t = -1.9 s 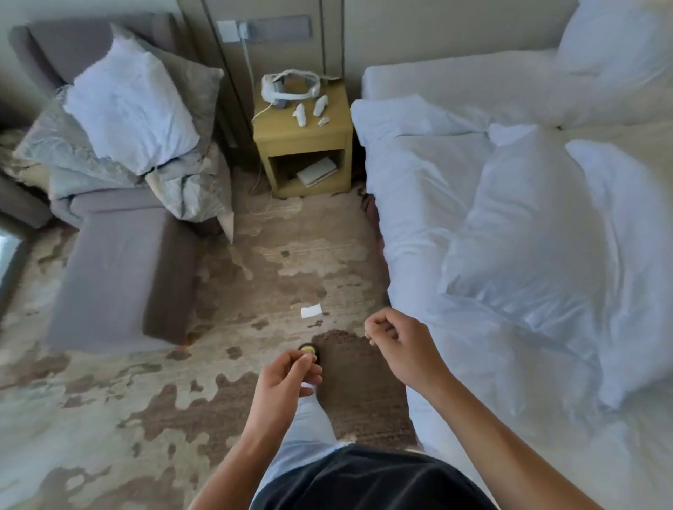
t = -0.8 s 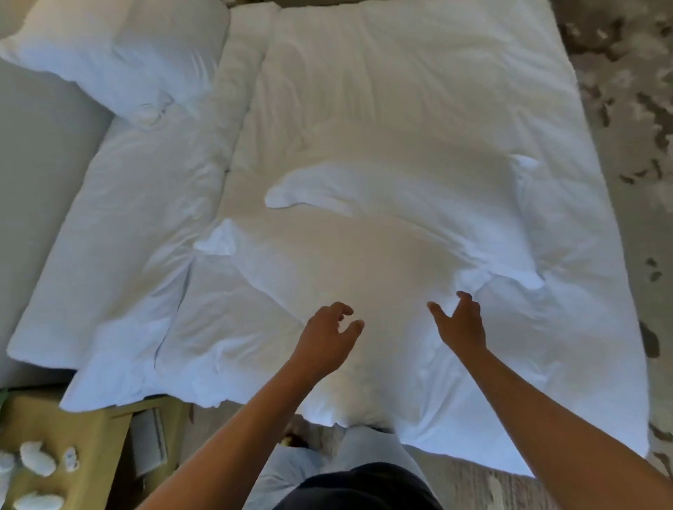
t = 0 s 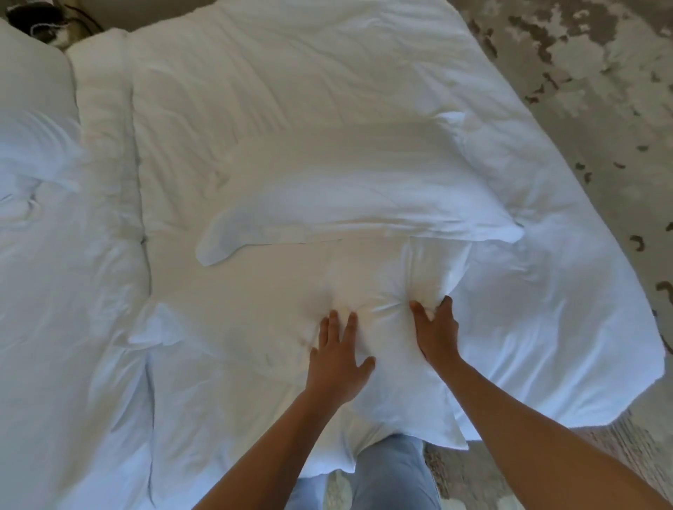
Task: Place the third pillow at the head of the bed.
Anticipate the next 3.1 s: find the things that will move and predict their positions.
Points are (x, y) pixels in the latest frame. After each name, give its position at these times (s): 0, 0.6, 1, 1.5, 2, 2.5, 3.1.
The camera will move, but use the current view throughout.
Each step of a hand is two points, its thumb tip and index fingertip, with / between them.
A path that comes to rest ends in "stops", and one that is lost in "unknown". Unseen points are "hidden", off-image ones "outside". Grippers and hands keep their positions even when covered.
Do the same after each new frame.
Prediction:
large white pillow: (326, 321) (318, 406) (334, 396) (356, 388) (360, 400) (372, 445) (412, 456)
left hand: (372, 356)/(349, 311) (355, 378)/(347, 315) (386, 421)/(388, 359) (401, 374)/(385, 318) (402, 382)/(375, 315) (389, 364)/(372, 270) (429, 454)/(442, 382)
right hand: (413, 304)/(430, 305) (416, 429)/(437, 408) (460, 399)/(492, 382) (429, 304)/(452, 286) (420, 319)/(434, 320) (432, 328)/(441, 321) (491, 462)/(528, 471)

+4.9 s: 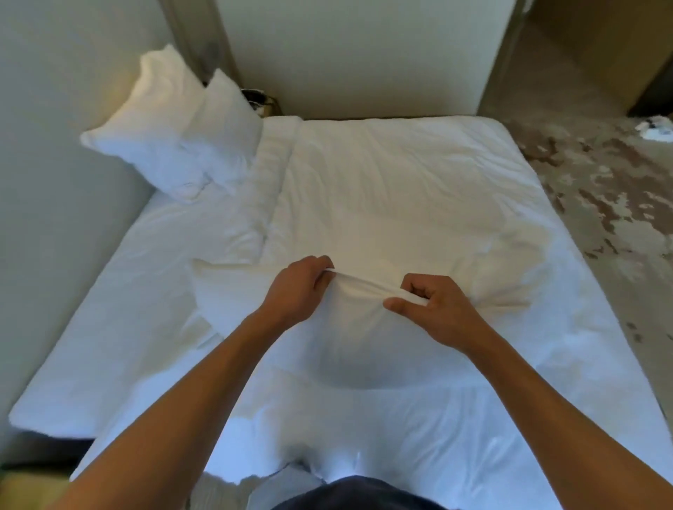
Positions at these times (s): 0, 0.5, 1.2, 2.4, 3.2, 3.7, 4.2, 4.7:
large white pillow: (368, 321) (211, 296) (187, 336) (200, 328) (218, 327) (178, 292) (31, 239) outside
left hand: (329, 270)/(329, 277) (190, 217)/(195, 223) (186, 283)/(184, 278) (157, 271)/(159, 277) (156, 291)/(154, 298) (73, 246)/(82, 257) outside outside
right hand: (387, 302)/(413, 311) (259, 225)/(285, 228) (264, 276)/(284, 284) (266, 257)/(271, 262) (278, 255)/(283, 262) (226, 192)/(228, 196) (86, 109)/(95, 113) (25, 153)/(43, 162)

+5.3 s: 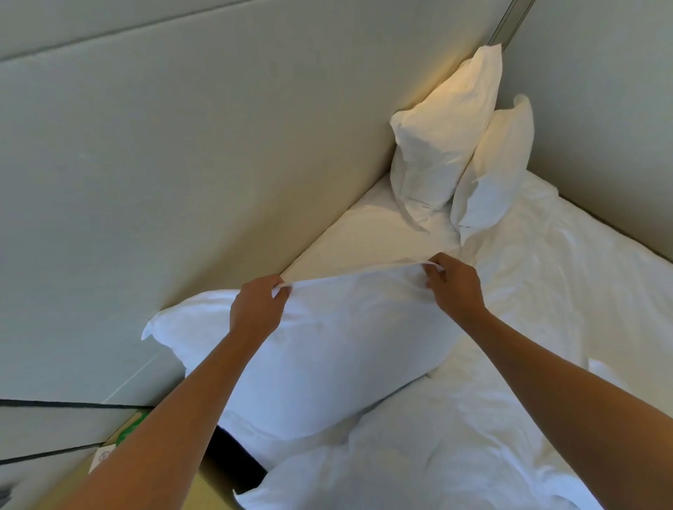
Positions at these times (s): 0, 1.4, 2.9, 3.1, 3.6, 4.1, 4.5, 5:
large white pillow: (326, 347) (384, 339) (344, 248) (336, 253) (326, 234) (322, 234) (321, 234) (293, 242)
left hand: (287, 286)/(283, 297) (293, 277)/(302, 292) (289, 212)/(296, 221) (279, 210)/(282, 218) (273, 196)/(276, 203) (314, 258)/(306, 212) (305, 260)/(294, 224) (382, 283)/(369, 256)
right hand: (431, 264)/(431, 275) (472, 208)/(466, 209) (406, 144)/(405, 151) (392, 161)/(392, 166) (376, 147)/(377, 132) (346, 248)/(350, 223) (347, 251)/(351, 229) (432, 317)/(434, 297)

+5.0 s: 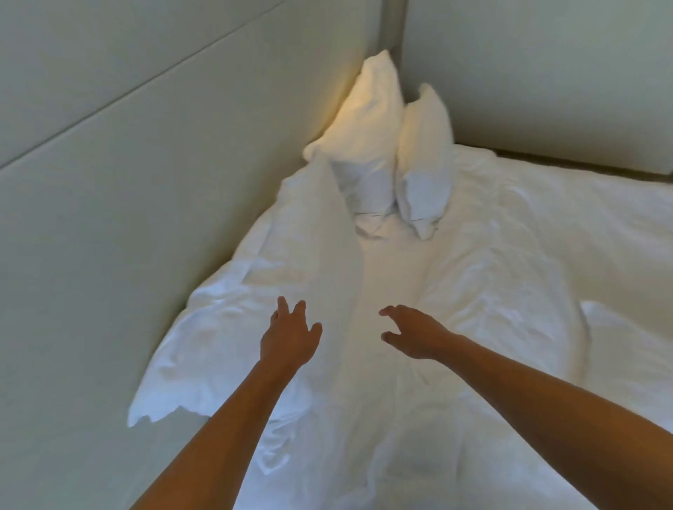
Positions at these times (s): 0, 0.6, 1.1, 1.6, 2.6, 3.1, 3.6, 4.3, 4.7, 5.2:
smaller white pillow: (631, 363) (631, 363) (631, 363) (659, 443) outside outside outside outside (545, 373) (415, 402)
left hand: (318, 322)/(300, 299) outside outside outside outside outside outside outside (657, 406)/(652, 416) (368, 412)/(370, 420)
right hand: (384, 333)/(383, 311) outside outside outside outside outside outside outside outside (499, 370)/(510, 378)

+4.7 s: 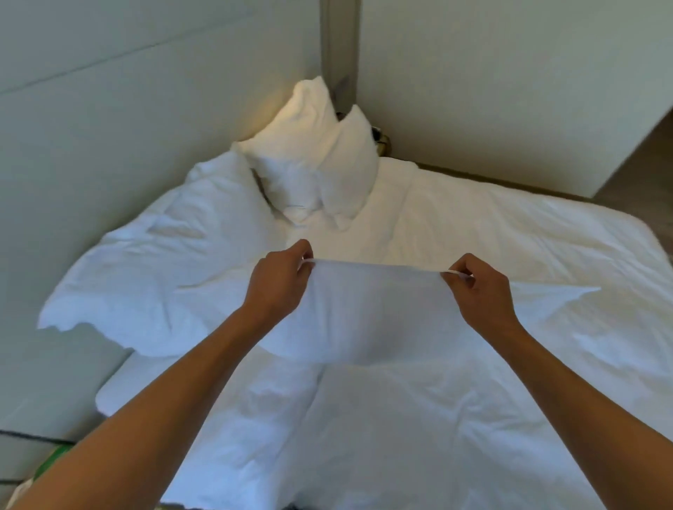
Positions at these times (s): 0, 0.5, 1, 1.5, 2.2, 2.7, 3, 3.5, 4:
smaller white pillow: (379, 313) (255, 321) (252, 313) (253, 310) (236, 257) (257, 262) (247, 270) (231, 264) (231, 267)
left hand: (309, 258)/(306, 264) (200, 302)/(199, 307) (201, 291)/(203, 301) (199, 291)/(201, 301) (185, 273)/(193, 280) (219, 262)/(225, 269) (202, 272)/(209, 277) (181, 266)/(187, 270) (204, 290)/(193, 279)
right hand: (448, 277)/(456, 286) (310, 288)/(312, 291) (321, 279)/(320, 284) (323, 269)/(325, 271) (279, 208)/(284, 208) (300, 205)/(305, 205) (280, 215)/(284, 215) (246, 252)/(249, 234) (236, 288)/(243, 274)

